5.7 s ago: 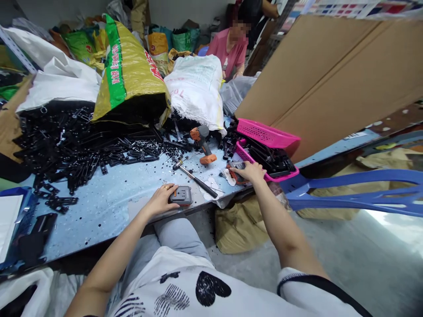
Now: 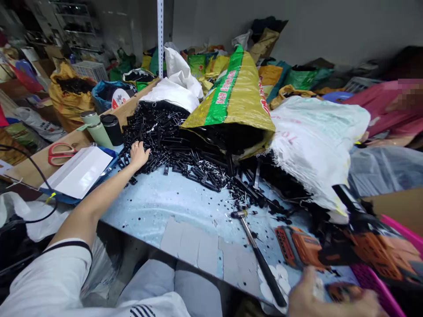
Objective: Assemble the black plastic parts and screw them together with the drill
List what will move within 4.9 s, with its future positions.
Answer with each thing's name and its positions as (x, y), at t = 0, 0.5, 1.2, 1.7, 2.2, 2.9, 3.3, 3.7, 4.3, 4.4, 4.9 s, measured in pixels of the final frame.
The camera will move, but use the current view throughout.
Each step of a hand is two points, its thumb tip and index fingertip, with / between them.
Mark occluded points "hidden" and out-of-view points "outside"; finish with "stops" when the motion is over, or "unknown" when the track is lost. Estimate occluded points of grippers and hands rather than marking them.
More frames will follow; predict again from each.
white woven sack with red numbers: (316, 144) (316, 144) (316, 144) (316, 144) (327, 130) (320, 137) stops
handful of small black plastic links: hidden (149, 132) (148, 154) (150, 164) (152, 165) (152, 165) (152, 165) (152, 165) hidden hidden hidden
short black plastic link: hidden hidden hidden hidden hidden hidden hidden hidden (152, 162) (147, 162) (169, 222)
ribbed black plastic bar: hidden hidden hidden hidden hidden hidden hidden hidden (206, 155) (205, 153) (185, 233)
left hand: (149, 149)/(143, 142) (155, 129)/(151, 128) (159, 150)/(156, 148) (159, 157)/(155, 154) (160, 157)/(156, 155) (159, 157)/(156, 154) (160, 157)/(157, 154) (159, 157)/(157, 157) (154, 164)/(152, 160) (153, 162)/(150, 158) (175, 225)/(175, 217)

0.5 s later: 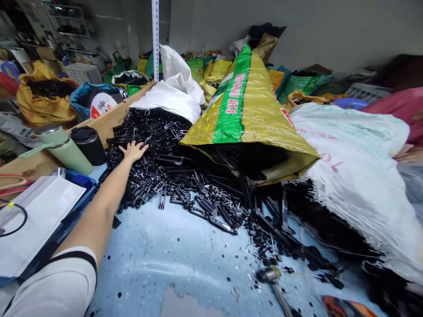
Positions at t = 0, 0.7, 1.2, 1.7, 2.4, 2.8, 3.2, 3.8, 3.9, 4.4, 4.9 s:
white woven sack with red numbers: (354, 167) (354, 167) (354, 167) (382, 152) (374, 163) stops
handful of small black plastic links: (137, 148) (135, 180) (136, 196) (138, 197) (138, 197) (138, 197) (138, 197) hidden hidden hidden hidden
short black plastic link: hidden hidden hidden hidden hidden hidden hidden (138, 196) (129, 200) outside outside
ribbed black plastic bar: hidden hidden hidden hidden hidden hidden hidden (214, 186) (214, 187) outside outside
left hand: (145, 144)/(140, 141) (150, 173)/(146, 169) (149, 184)/(144, 179) (150, 184)/(146, 178) (150, 183)/(146, 178) (150, 183)/(147, 178) (149, 184)/(147, 182) (140, 198)/(138, 192) (138, 201)/(134, 194) outside outside

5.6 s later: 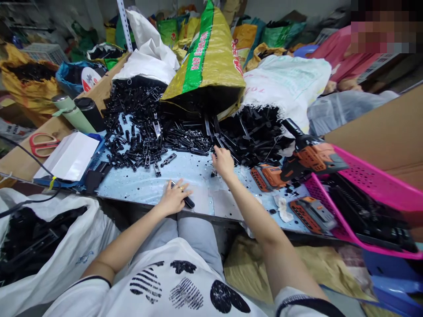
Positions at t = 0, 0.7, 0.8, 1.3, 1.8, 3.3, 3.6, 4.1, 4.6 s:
short black plastic link: (173, 184) (187, 181) (185, 183) (185, 194) (190, 196) (178, 200) (179, 201) (178, 201) (184, 208)
ribbed black plastic bar: (186, 200) (164, 194) (164, 194) (165, 194) (167, 193) (186, 192) (186, 192) (179, 193) (184, 195)
long black plastic arm: (218, 144) (205, 189) (202, 190) (193, 201) (198, 199) (203, 198) (203, 199) (217, 200) (220, 200)
left hand: (184, 200)/(192, 192) (193, 184)/(190, 183) (194, 185)/(191, 188) (192, 208)/(189, 189) (197, 206)/(194, 193) (172, 184)/(173, 186) (174, 184)/(176, 188) (174, 195)/(173, 198) (185, 201)/(181, 195)
right hand: (210, 157)/(213, 148) (198, 199)/(197, 204) (200, 203)/(202, 200) (193, 205)/(198, 202) (200, 203)/(203, 200) (203, 196)/(201, 197) (201, 196)/(198, 193) (177, 199)/(172, 188) (192, 203)/(190, 190)

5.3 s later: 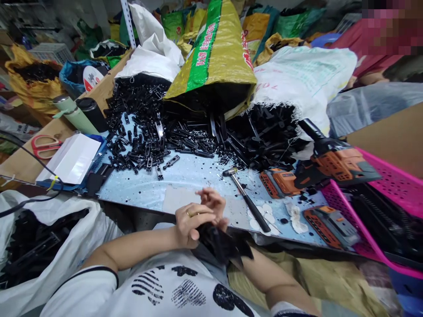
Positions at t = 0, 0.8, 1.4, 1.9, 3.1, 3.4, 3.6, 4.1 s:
ribbed black plastic bar: (211, 240) (184, 162) stops
short black plastic link: hidden (138, 151) (184, 184) (191, 188) hidden hidden (190, 196) (189, 199)
ribbed black plastic bar: hidden hidden (202, 195) (200, 194) (185, 197) (179, 197) (174, 195) (172, 196)
long black plastic arm: hidden hidden hidden hidden (208, 183) (205, 180) (197, 208) (200, 204)
left hand: (197, 240)/(217, 221) (150, 147)/(146, 147) (184, 186)/(183, 183) (191, 191)/(194, 180) (183, 200)/(186, 191) (189, 199)/(191, 194) (190, 201)/(192, 194) (196, 211)/(192, 198)

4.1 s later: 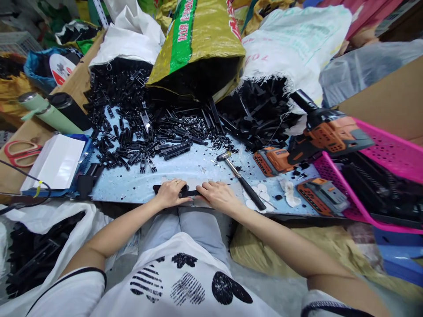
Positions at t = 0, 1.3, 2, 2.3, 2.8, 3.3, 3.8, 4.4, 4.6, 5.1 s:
short black plastic link: (184, 189) (168, 197) (168, 199) (170, 200) (188, 186) hidden hidden hidden hidden hidden
ribbed black plastic bar: (167, 188) (181, 187) (182, 188) (183, 189) (187, 191) (194, 235) (180, 161) (176, 160) stops
long black plastic arm: (195, 193) (202, 193) (201, 193) (209, 195) (203, 193) (212, 243) hidden hidden hidden hidden
short black plastic link: hidden hidden hidden hidden hidden hidden hidden (151, 152) (162, 172) (172, 177)
ribbed black plastic bar: hidden hidden hidden hidden hidden hidden (211, 109) (200, 162) (181, 186) (187, 182)
left hand: (192, 201)/(186, 188) (163, 184)/(164, 181) (165, 189)/(170, 184) (165, 191)/(171, 185) (187, 192)/(180, 186) (177, 229)/(193, 225) (183, 167)/(183, 157) (159, 150)/(155, 150) (165, 171)/(160, 172) (175, 178)/(176, 169)
right hand: (197, 196)/(201, 192) (201, 186)/(202, 185) (197, 186)/(198, 186) (197, 196)/(195, 189) (200, 199)/(212, 194) (210, 218)/(192, 209) (205, 126)/(212, 118) (193, 172)/(199, 166) (184, 197)/(184, 182) (188, 174)/(181, 166)

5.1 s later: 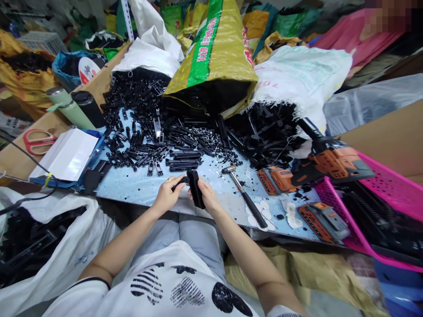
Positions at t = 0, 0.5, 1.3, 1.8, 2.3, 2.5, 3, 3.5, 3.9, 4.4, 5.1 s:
short black plastic link: (180, 182) (182, 184) hidden hidden (197, 193) (196, 193) (193, 193) (194, 195) (192, 193) (187, 204) (187, 204)
ribbed black plastic bar: (196, 188) (195, 182) (193, 192) (180, 193) (181, 192) (177, 194) (178, 192) (176, 193) (175, 191) (197, 194) (197, 194)
long black plastic arm: hidden hidden (226, 130) (225, 169) (202, 204) (201, 205) (207, 203) (205, 204) (205, 197) (215, 204) (224, 204)
left hand: (184, 183)/(186, 175) (185, 185)/(189, 175) (189, 193)/(198, 189) (196, 183)/(195, 174) (190, 185)/(190, 190) (192, 189)/(193, 193) (190, 187)/(195, 183) (198, 210)/(195, 191) (195, 202)/(193, 190) (226, 162)/(230, 158) (191, 171)/(191, 167)
right hand: (197, 181)/(189, 173) (194, 187)/(190, 173) (234, 135)/(235, 129) (215, 172)/(217, 164) (202, 209)/(204, 200) (200, 208)/(203, 199) (211, 207)/(211, 202) (207, 207)/(210, 203) (206, 201)/(209, 197) (222, 205)/(221, 200) (233, 179)/(230, 176)

